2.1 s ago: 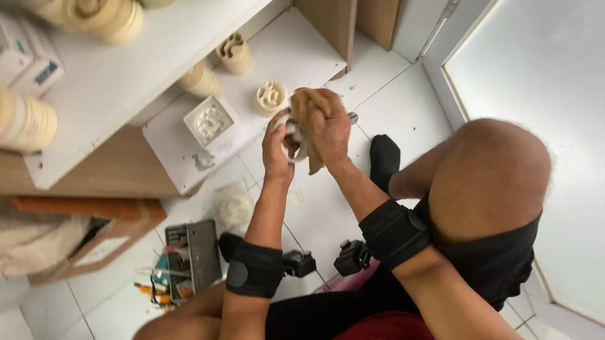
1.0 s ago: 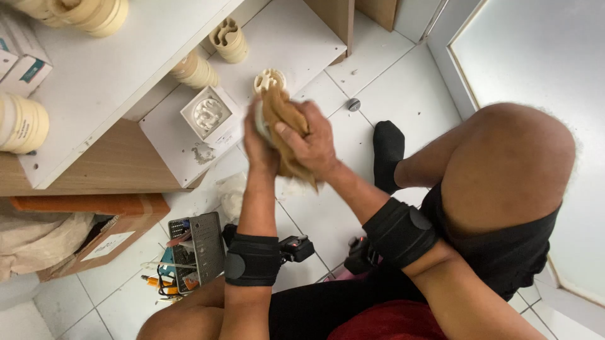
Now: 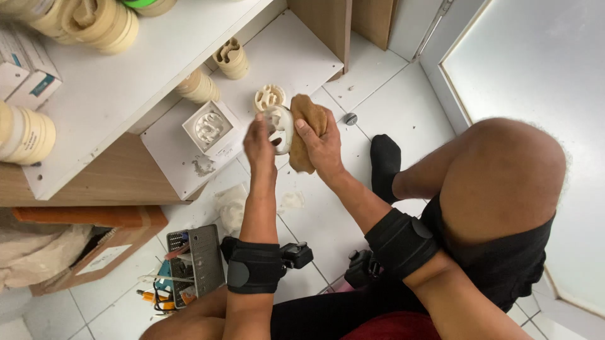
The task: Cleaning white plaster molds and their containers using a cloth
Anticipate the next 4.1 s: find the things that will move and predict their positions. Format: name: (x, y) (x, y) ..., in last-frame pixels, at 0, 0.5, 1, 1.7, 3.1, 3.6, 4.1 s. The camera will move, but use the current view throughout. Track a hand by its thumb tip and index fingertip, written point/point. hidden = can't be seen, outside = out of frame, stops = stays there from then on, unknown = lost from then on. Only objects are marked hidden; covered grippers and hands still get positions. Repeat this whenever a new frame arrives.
round white plaster mold: (277, 129) (269, 134) (286, 112) (275, 125) (285, 120) (241, 103) (14, 224)
brown cloth: (304, 130) (289, 143) (292, 148) (310, 122) (308, 120) (277, 117) (173, 74)
left hand: (259, 115)/(267, 114) (230, 119)/(251, 103) (275, 124)/(276, 100) (243, 120)/(256, 99) (285, 119)/(304, 103) (234, 107)/(250, 96) outside/(1, 215)
right hand: (300, 121)/(308, 108) (277, 157)/(276, 151) (284, 143)/(285, 131) (306, 113)/(311, 94) (311, 112)/(311, 95) (273, 118)/(273, 96) (156, 64)/(152, 31)

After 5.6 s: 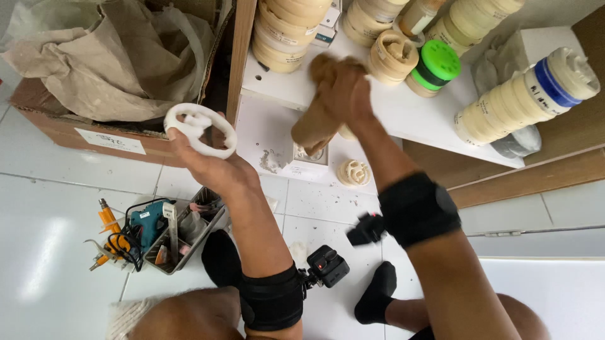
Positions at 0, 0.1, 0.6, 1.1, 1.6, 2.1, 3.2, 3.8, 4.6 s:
round white plaster mold: (200, 130) (202, 131) (199, 130) (210, 126) (348, 172) (362, 167) (357, 165) (362, 168) (362, 168)
brown cloth: (320, 106) (310, 112) (312, 131) (329, 126) (397, 196) (378, 220) (384, 216) (381, 214) (364, 214)
left hand: (169, 136)/(179, 115) (171, 136)/(178, 116) (170, 135)/(176, 117) (182, 134)/(187, 111) (354, 182)/(362, 160) (374, 187)/(367, 159) (367, 182)/(361, 150) (347, 174)/(343, 173) (299, 152)/(290, 150)
right hand: (328, 78)/(328, 78) (312, 98)/(310, 86) (328, 99)/(327, 88) (332, 117)/(327, 98) (413, 192)/(414, 179) (400, 218)/(398, 209) (398, 214)/(397, 206) (396, 209)/(394, 201) (377, 207)/(373, 200)

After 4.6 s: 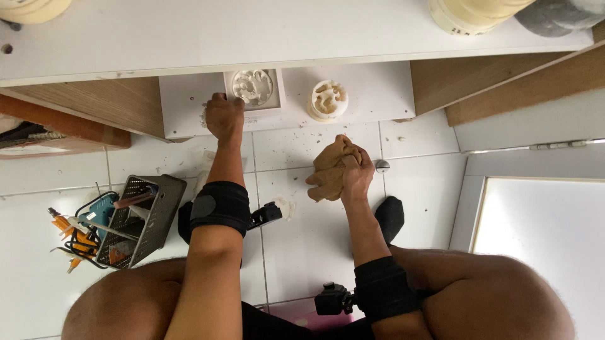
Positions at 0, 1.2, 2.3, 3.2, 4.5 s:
brown cloth: (332, 169) (351, 163) (355, 198) (341, 241) (348, 220)
open white square box with plaster mold: (253, 90) (306, 133) (308, 201) (273, 221) (281, 167)
left hand: (238, 102)/(228, 102) (289, 134)/(286, 101) (294, 205)/(295, 161) (278, 189)/(272, 176) (253, 152)/(245, 140)
right hand: (347, 157)/(345, 145) (370, 152)/(370, 138) (381, 173)/(372, 156) (347, 202)/(336, 191) (376, 193)/(351, 173)

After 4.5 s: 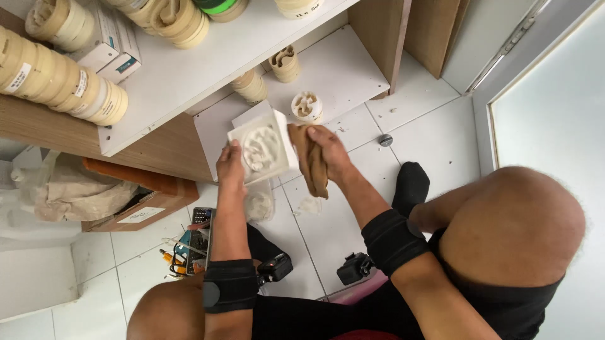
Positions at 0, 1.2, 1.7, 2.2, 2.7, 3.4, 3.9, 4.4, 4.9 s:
brown cloth: (309, 159) (305, 121) (287, 136) (301, 150) (271, 190) (341, 146) (296, 197) (285, 116) (302, 183)
open white square box with plaster mold: (262, 148) (284, 154) (264, 136) (270, 135) (248, 131) (295, 142) (307, 150) (301, 146) (276, 143)
left hand: (235, 141)/(236, 141) (263, 146)/(258, 136) (249, 146)/(234, 149) (253, 142)/(242, 140) (230, 140)/(230, 139) (270, 131)/(264, 122) (291, 137)/(262, 129) (323, 155)/(273, 131) (298, 148)/(257, 122)
right hand: (312, 128)/(299, 127) (311, 126)/(309, 122) (290, 149)/(292, 144) (304, 139)/(311, 132) (270, 195)/(267, 180) (327, 120)/(304, 120) (313, 140)/(299, 134) (307, 134)/(290, 130) (303, 140)/(294, 132)

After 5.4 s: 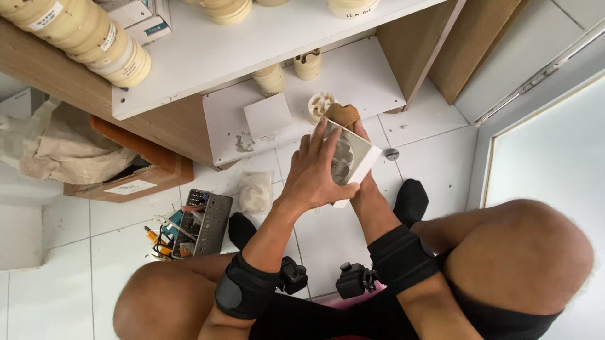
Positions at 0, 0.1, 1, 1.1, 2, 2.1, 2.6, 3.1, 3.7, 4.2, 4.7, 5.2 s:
brown cloth: (342, 116) (339, 116) (305, 199) (310, 202) (268, 23) (251, 30) (167, 57) (226, 94) (348, 130) (336, 130) (358, 127) (358, 133)
open white square box with plaster mold: (346, 159) (347, 159) (330, 147) (327, 148) (196, 130) (198, 132) (199, 131) (187, 133) (232, 120) (182, 46) (173, 43) (181, 25)
left hand: (352, 191)/(335, 127) (350, 191)/(336, 130) (344, 169)/(333, 123) (341, 171)/(334, 124) (247, 136)/(217, 104) (248, 139)/(221, 107) (245, 144)/(223, 112) (235, 142)/(212, 112) (265, 138)/(239, 101) (210, 60)/(170, 26) (205, 54)/(143, 28) (222, 73)/(187, 33)
right hand: (360, 121)/(332, 115) (368, 120)/(329, 116) (332, 150)/(323, 144) (327, 148)/(311, 149) (260, 25)/outside (240, 51)/(250, 6) (171, 73)/(150, 30) (240, 96)/(224, 61) (351, 128)/(355, 110) (338, 127)/(343, 114) (364, 122)/(368, 109) (366, 123)/(371, 113)

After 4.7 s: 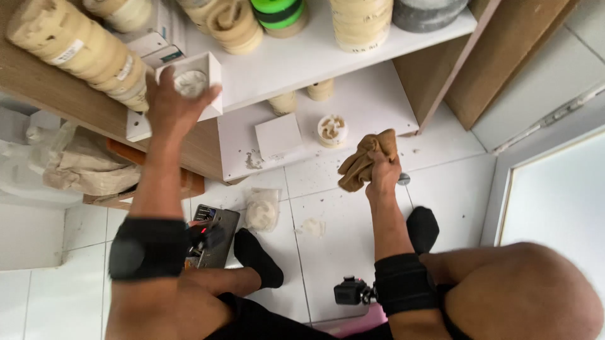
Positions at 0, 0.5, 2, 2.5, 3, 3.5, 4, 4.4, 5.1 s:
brown cloth: (367, 159) (367, 164) (335, 194) (335, 190) (349, 183) (369, 176) (371, 178) (385, 171) (410, 162)
open white square box with plaster mold: (191, 86) (197, 78) (197, 78) (197, 78) (237, 103) (352, 160) (349, 122) (383, 103) (402, 96)
left hand: (222, 91)/(168, 67) (235, 109)/(205, 76) (195, 88)/(218, 108) (220, 89)/(198, 76) (226, 135)/(209, 125) (316, 186)/(310, 173) (324, 152)/(318, 139) (358, 135)/(353, 122) (386, 129)/(382, 117)
right hand: (373, 155)/(378, 141) (375, 154)/(381, 144) (334, 177)/(337, 174) (339, 170)/(339, 167) (361, 161)/(355, 158) (391, 157)/(384, 154) (395, 161)/(387, 160) (409, 162)/(404, 160) (432, 159)/(425, 154)

